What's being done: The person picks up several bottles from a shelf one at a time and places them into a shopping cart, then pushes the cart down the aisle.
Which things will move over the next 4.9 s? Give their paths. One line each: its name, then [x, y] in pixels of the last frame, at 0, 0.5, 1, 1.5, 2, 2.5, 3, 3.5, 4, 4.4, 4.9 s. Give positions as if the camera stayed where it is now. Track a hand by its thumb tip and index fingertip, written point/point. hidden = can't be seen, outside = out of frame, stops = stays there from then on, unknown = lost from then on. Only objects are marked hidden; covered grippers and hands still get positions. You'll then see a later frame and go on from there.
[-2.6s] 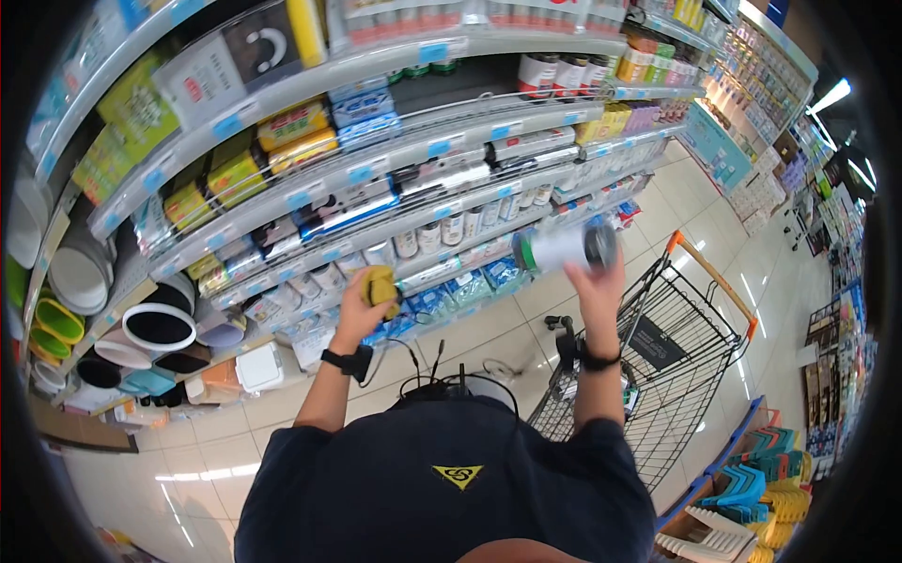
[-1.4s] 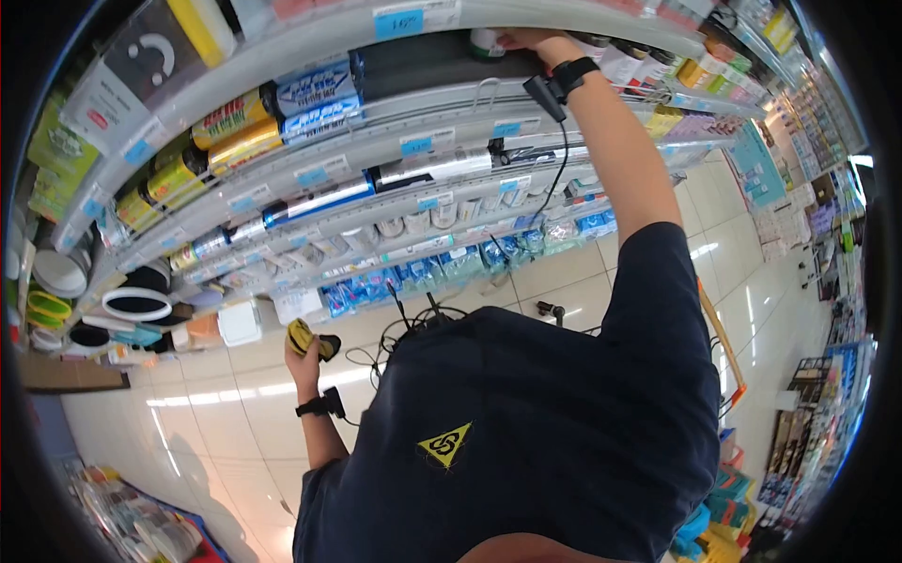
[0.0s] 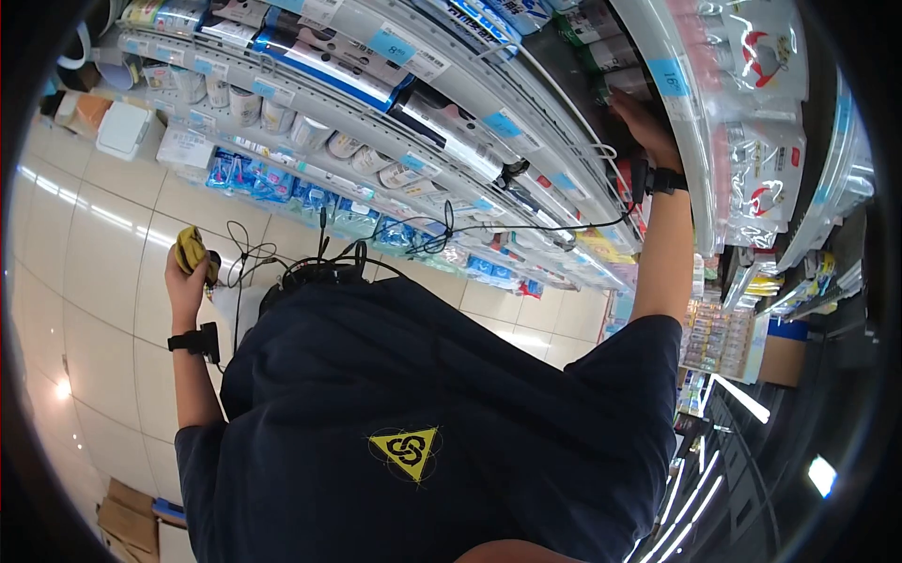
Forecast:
yellow and black handheld device: [194, 253] [171, 258] [186, 187] [306, 230] [300, 322] [291, 354] [308, 354] [310, 305] [293, 192] [235, 161] [209, 192]
black roll with white-green label: hidden hidden hidden [381, 400] [373, 398] [375, 405] [365, 432] [382, 500] [522, 553] [641, 146] [565, 66]
left hand: [204, 256]/[193, 241] [181, 261]/[170, 245] [193, 200]/[192, 179] [304, 245]/[308, 227] [296, 333]/[307, 313] [286, 367]/[293, 345] [298, 364]/[311, 349] [297, 313]/[318, 300] [278, 214]/[307, 194] [237, 181]/[248, 153] [217, 204]/[211, 182]
right hand: [611, 103]/[609, 90] [620, 102]/[623, 92] [598, 342]/[600, 327] [387, 479]/[383, 476] [359, 390]/[358, 387] [357, 394]/[360, 392] [347, 425]/[351, 423] [360, 503]/[370, 498] outside/[559, 535] [665, 181]/[661, 187] [618, 49]/[639, 50]

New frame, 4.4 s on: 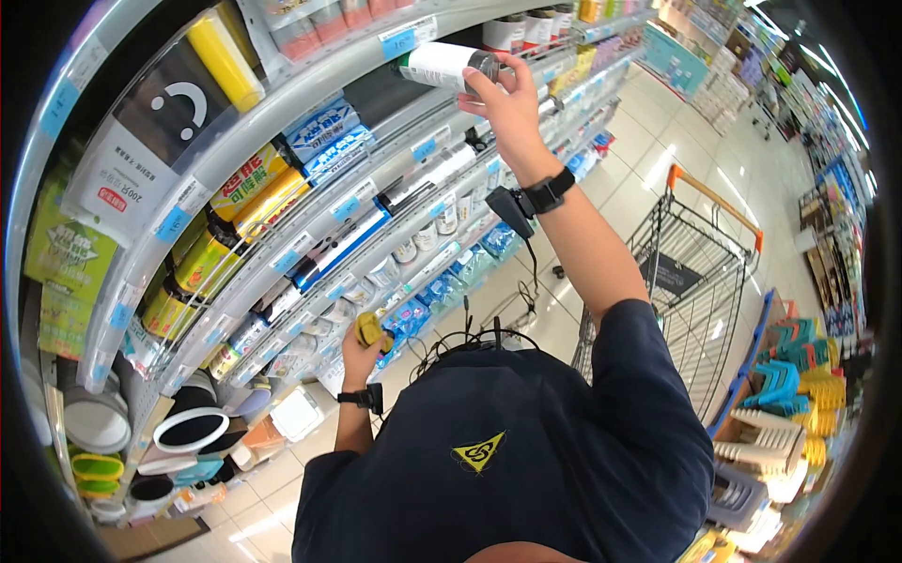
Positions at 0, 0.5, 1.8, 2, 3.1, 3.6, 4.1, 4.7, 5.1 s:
yellow and black handheld device: [372, 331] [382, 358] [365, 382] [359, 395] [426, 314] [516, 320] [523, 332] [473, 350] [410, 322]
black roll with white-green label: [451, 66] [388, 88] hidden hidden [350, 82] stops
black roll with white-green label: [618, 320] [618, 320] [618, 320] [618, 320] [618, 320] [617, 318] [611, 324] [655, 337] [679, 235]
left hand: [386, 335]/[372, 320] [393, 356]/[377, 353] [376, 380]/[361, 379] [370, 393]/[357, 392] [436, 319]/[428, 309] [520, 330]/[513, 313] [529, 342]/[519, 325] [481, 362]/[467, 344] [422, 331]/[411, 315]
right hand: [470, 71]/[485, 60] [375, 57]/[377, 36] [354, 95]/[348, 85] [354, 89]/[343, 79] [752, 297]/[743, 297] [630, 321]/[632, 322] [617, 329]/[627, 320] [654, 339]/[660, 337] [680, 258]/[698, 227]

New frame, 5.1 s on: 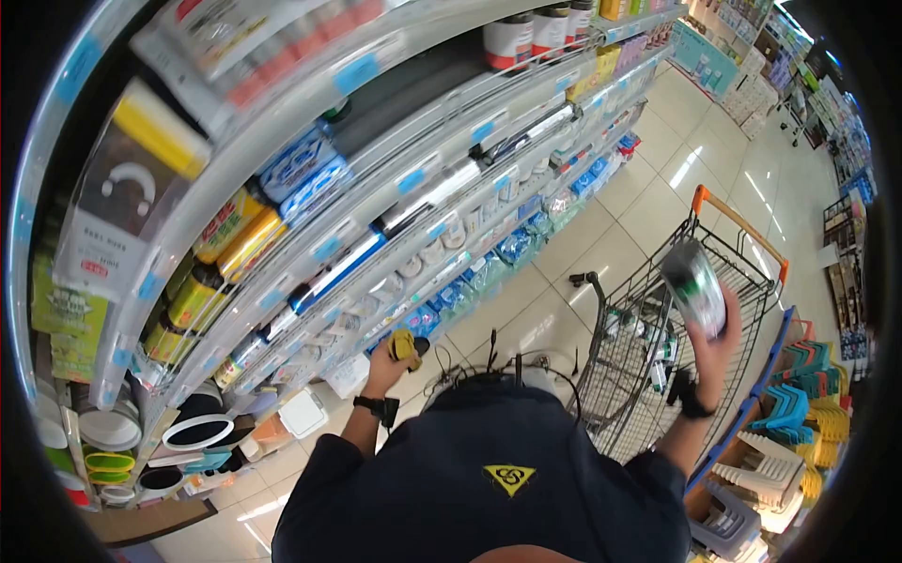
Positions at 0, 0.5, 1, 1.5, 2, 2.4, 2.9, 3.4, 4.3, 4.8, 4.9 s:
yellow and black handheld device: [406, 346] [350, 376] [359, 384] [372, 380] [384, 395] [393, 409] [397, 411] [403, 419] [456, 320] [521, 357] [536, 358]
black roll with white-green label: [696, 289] [459, 73] [392, 97] [387, 95] [376, 88] [375, 83] [364, 83] stops
left hand: [417, 356]/[407, 339] [361, 376]/[352, 370] [366, 380]/[361, 380] [379, 377]/[373, 376] [393, 392]/[385, 392] [401, 406]/[394, 406] [405, 408]/[395, 408] [410, 414]/[405, 416] [463, 329]/[458, 319] [523, 371]/[521, 353] [538, 373]/[535, 354]
right hand: [691, 321]/[719, 285] [456, 76]/[481, 44] [389, 74]/[382, 48] [385, 77]/[372, 61] [379, 75]/[375, 55] [392, 71]/[395, 63] [390, 84]/[382, 92] [393, 81]/[386, 78] [763, 380]/[759, 373] [641, 334]/[635, 337] [621, 335]/[616, 337]

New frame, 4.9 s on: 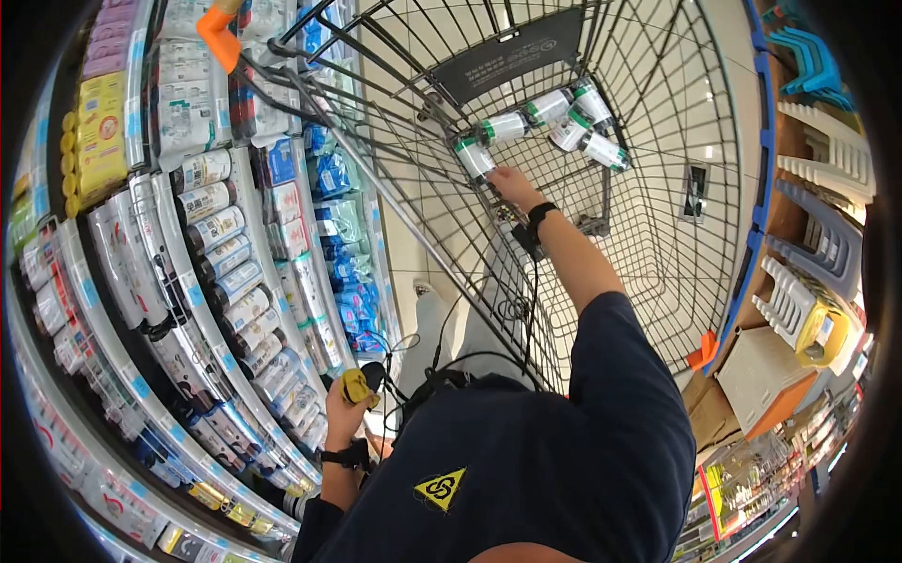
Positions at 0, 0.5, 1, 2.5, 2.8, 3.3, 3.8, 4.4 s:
yellow and black handheld device: [358, 384] [365, 380] [362, 390] [314, 445] [325, 441] [312, 428] [330, 426] [348, 428]
black roll with white-green label: [476, 159] [474, 158] [479, 164] [102, 411] [87, 375] [111, 388] [108, 368] [103, 367]
left hand: [371, 395]/[357, 377] [378, 392]/[363, 373] [377, 402]/[360, 385] [317, 444]/[310, 440] [325, 440]/[322, 437] [313, 426]/[313, 425] [329, 424]/[329, 422] [347, 426]/[348, 426]
right hand: [486, 175]/[488, 175] [472, 180]/[474, 171] [481, 185]/[499, 173] [106, 451]/[83, 435] [80, 416]/[66, 390] [102, 410]/[94, 399] [91, 390]/[85, 387] [106, 382]/[107, 379]

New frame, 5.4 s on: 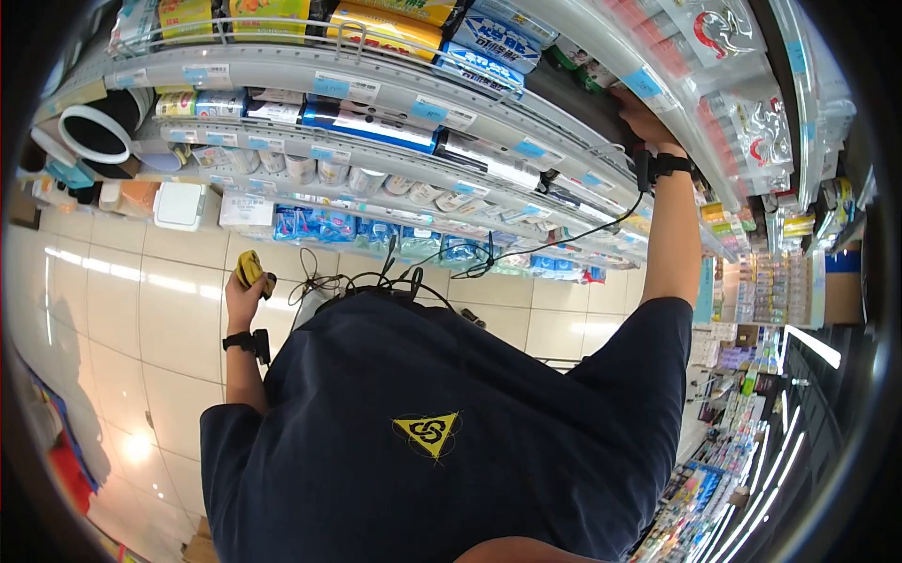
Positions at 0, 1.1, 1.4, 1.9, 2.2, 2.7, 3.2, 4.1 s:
yellow and black handheld device: [254, 270] [443, 335] [423, 344] [408, 346] [411, 350] [394, 320] [343, 230] [304, 234]
black roll with white-green label: hidden [497, 434] [480, 421] [484, 422] [480, 417] [524, 449] [661, 329] [616, 116]
left hand: [263, 275]/[254, 269] [438, 344]/[447, 330] [418, 356]/[423, 340] [406, 361]/[407, 339] [408, 366]/[410, 341] [390, 339]/[395, 313] [343, 246]/[348, 224] [315, 243]/[306, 229]
right hand: [625, 107]/[617, 87] [507, 454]/[504, 452] [478, 416]/[473, 425] [485, 414]/[478, 429] [480, 410]/[466, 418] [518, 462]/[513, 457] [667, 359]/[667, 342] [646, 108]/[651, 104]

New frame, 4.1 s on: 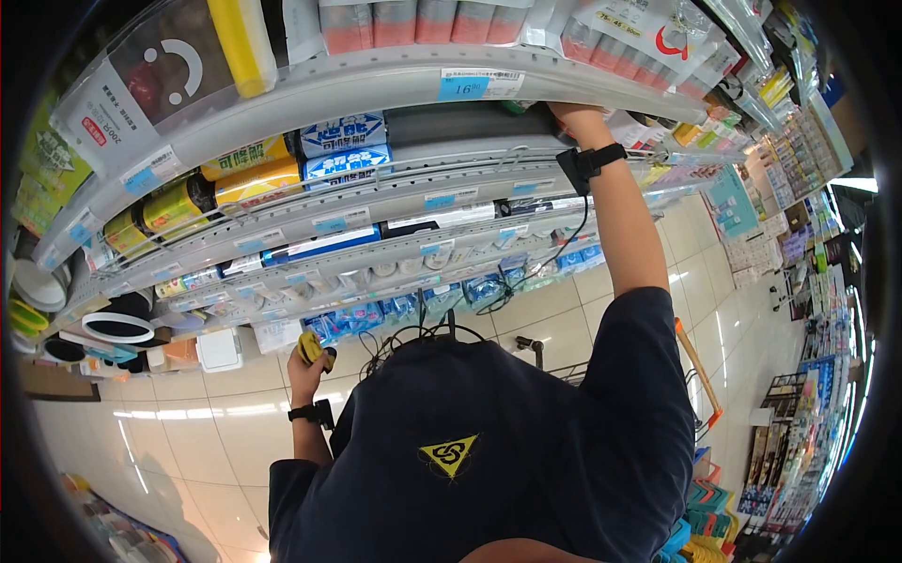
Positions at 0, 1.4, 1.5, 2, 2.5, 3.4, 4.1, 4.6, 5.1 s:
yellow and black handheld device: [313, 349] [305, 353] [304, 353] [293, 350] [333, 330] [392, 400] [439, 417] [391, 374] [307, 343]
black roll with white-green label: [521, 106] [504, 91] [505, 95] hidden hidden hidden hidden hidden [506, 108]
black roll with white-green label: [562, 460] [562, 460] [562, 460] [562, 460] [562, 460] [563, 459] [547, 457] [605, 460] [632, 321]
left hand: [324, 353]/[313, 343] [313, 358]/[302, 347] [312, 358]/[301, 347] [303, 355]/[293, 346] [338, 337]/[336, 327] [395, 410]/[392, 397] [438, 429]/[439, 412] [392, 386]/[393, 369] [314, 354]/[310, 336]
right hand: [541, 80]/[546, 70] [524, 103]/[521, 95] [521, 108]/[519, 96] [527, 115]/[522, 101] [689, 439]/[685, 429] [553, 462]/[550, 465] [539, 460]/[547, 463] [611, 473]/[600, 457] [648, 365]/[617, 297]

